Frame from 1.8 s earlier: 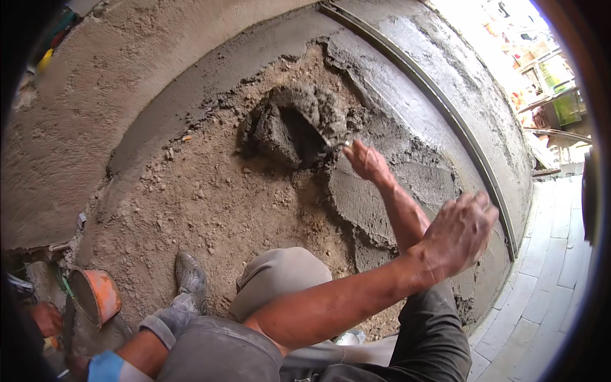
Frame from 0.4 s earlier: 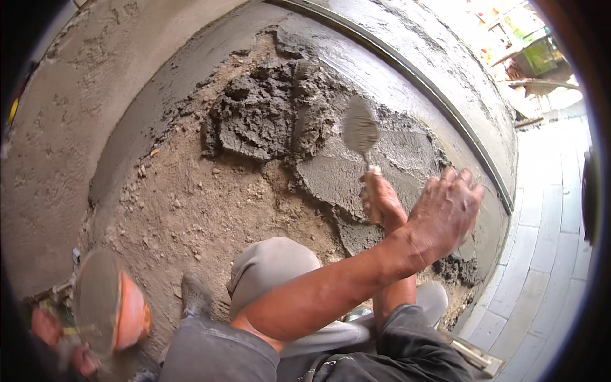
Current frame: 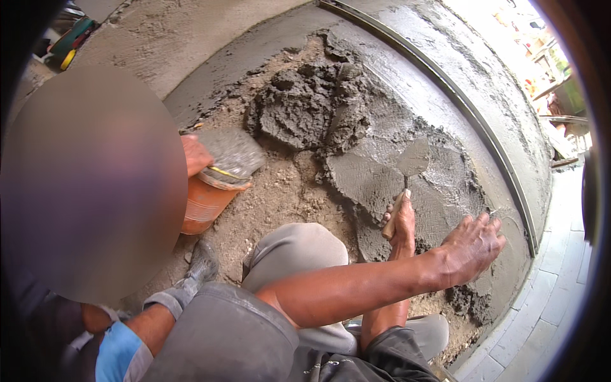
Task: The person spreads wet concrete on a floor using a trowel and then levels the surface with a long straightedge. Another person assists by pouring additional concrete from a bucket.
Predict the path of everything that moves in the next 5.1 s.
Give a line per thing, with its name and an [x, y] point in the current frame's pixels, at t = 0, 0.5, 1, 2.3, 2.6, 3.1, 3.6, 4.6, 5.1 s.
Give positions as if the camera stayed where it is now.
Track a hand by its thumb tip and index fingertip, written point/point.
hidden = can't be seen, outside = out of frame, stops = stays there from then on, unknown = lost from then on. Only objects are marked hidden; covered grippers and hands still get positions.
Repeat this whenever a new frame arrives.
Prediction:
steel trowel with wooden handle: [408, 175] [393, 170] [393, 169] [387, 165] [342, 157] [286, 159] [307, 116] [352, 90] [350, 83]
left hand: [481, 252]/[488, 242] [498, 285]/[513, 256] [480, 267]/[486, 256] [477, 275]/[480, 268] [487, 279]/[499, 270] [494, 232]/[508, 214] [451, 107]/[445, 90] [324, 114]/[325, 105] [280, 133]/[283, 118]
right hand: [408, 192]/[395, 200] [391, 188]/[384, 198] [391, 187]/[383, 196] [383, 185]/[376, 195] [349, 186]/[352, 194] [310, 157]/[323, 159] [329, 111]/[341, 111] [373, 91]/[381, 87] [375, 95]/[377, 78]

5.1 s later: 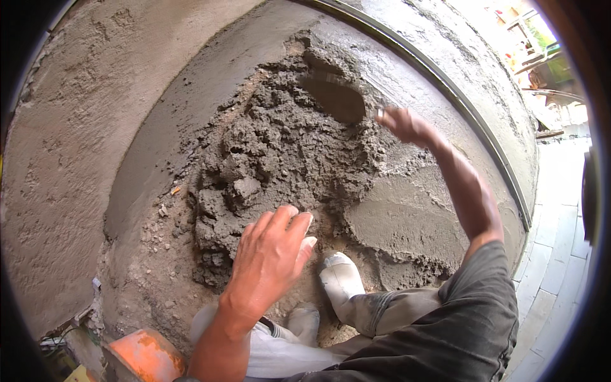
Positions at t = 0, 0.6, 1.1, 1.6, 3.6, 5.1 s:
steel trowel with wooden handle: [348, 107] [376, 110] [319, 68] [316, 64] [394, 64] [246, 130]
left hand: [309, 243]/[305, 219] [309, 258]/[303, 229] [323, 246]/[316, 214] [307, 228]/[299, 200] [245, 288]/[236, 260] [248, 318]/[236, 293]
right hand: [380, 120]/[381, 98] [388, 132]/[392, 136] [325, 94]/[333, 90] [345, 81]/[342, 78] [415, 79]/[412, 70] [291, 130]/[295, 128]

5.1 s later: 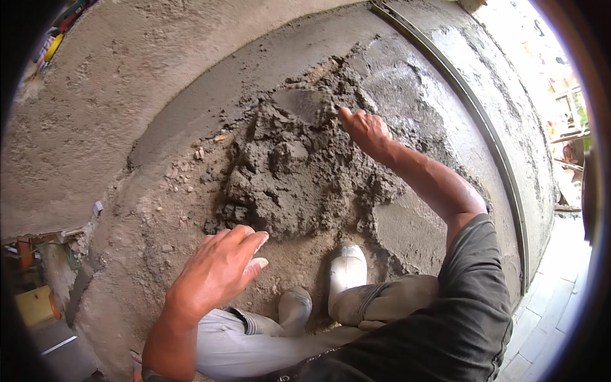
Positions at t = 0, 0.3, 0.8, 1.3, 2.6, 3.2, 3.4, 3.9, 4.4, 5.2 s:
steel trowel with wooden handle: [310, 106] [340, 75] [312, 127] [351, 67] [352, 72] [325, 72] [366, 58] [344, 67] [345, 66] [367, 193]
left hand: [265, 266]/[262, 238] [252, 271]/[247, 243] [253, 269]/[249, 239] [258, 264]/[254, 234] [248, 259]/[243, 228] [249, 269]/[244, 238] [246, 274]/[242, 242] [252, 270]/[248, 239] [248, 262]/[244, 233] [282, 290]/[285, 255]
right hand: [350, 120]/[353, 120] [368, 88]/[369, 89] [338, 136]/[339, 140] [371, 78]/[372, 84] [362, 83]/[365, 90] [350, 85]/[352, 85] [381, 65]/[382, 64] [363, 88]/[370, 81] [362, 79]/[366, 80] [395, 197]/[398, 193]

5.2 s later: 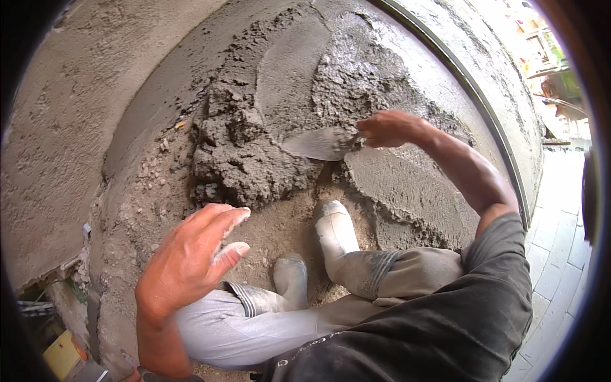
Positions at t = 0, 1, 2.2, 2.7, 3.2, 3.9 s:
steel trowel with wooden handle: [329, 143] [249, 181] [223, 118] [295, 80] [246, 152] [212, 116]
left hand: [243, 253]/[240, 215] [265, 300]/[263, 263] [225, 292]/[221, 256] [220, 280]/[214, 243] [227, 298]/[225, 259] [200, 318]/[188, 283]
right hand: [359, 141]/[363, 137] [285, 159]/[284, 152] [253, 130]/[258, 127] [327, 94]/[327, 92] [277, 156]/[284, 159] [241, 109]/[247, 108]

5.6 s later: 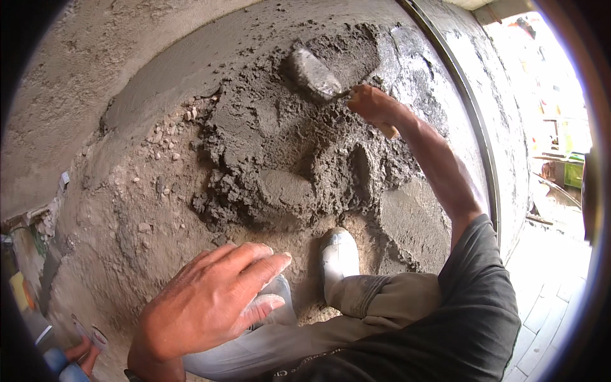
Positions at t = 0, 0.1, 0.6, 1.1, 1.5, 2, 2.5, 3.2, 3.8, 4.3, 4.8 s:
steel trowel with wooden handle: [323, 80] [305, 89] [340, 85] [320, 74] [303, 164] [400, 167] [317, 192] [389, 330] outside outside outside
left hand: [281, 306]/[280, 258] [278, 311]/[278, 262] [272, 292]/[265, 248] [300, 310]/[298, 263] [315, 344]/[324, 301] [311, 354]/[322, 317] [330, 331]/[343, 294] [240, 347]/[234, 330] outside/[294, 374] outside [435, 366]/[428, 356]
right hand: [351, 100]/[354, 106] [331, 110]/[336, 110] [375, 114]/[375, 102] [337, 106]/[342, 105] [343, 191]/[343, 177] [394, 194]/[396, 195] [348, 220]/[348, 207] [371, 342]/[375, 344] outside outside outside

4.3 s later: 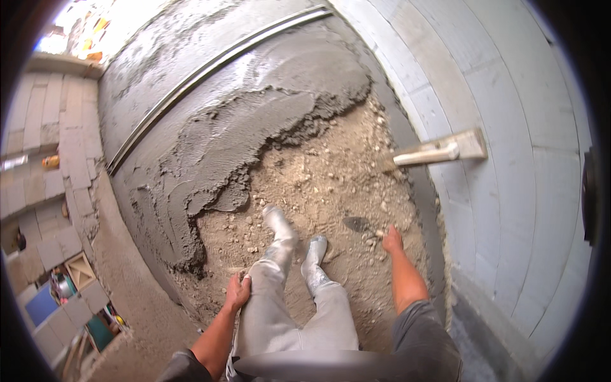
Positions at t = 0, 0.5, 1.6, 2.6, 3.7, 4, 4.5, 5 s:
long aluminium straightedge: [199, 74] [199, 74] [220, 64] [226, 67] [233, 70] [227, 79] [233, 83] [236, 88]
left hand: [249, 278]/[244, 273] [242, 218]/[240, 217] [179, 101]/[176, 97] [175, 107]/[172, 107] [182, 110]/[179, 111] [178, 116]/[176, 118] [185, 116]/[182, 117] [188, 120]/[185, 121]
right hand: [388, 238]/[393, 227] [390, 230]/[396, 225] [246, 50]/[249, 45] [248, 51]/[253, 49] [255, 57]/[260, 56] [249, 63]/[256, 64] [259, 63]/[265, 64] [262, 68]/[268, 68]

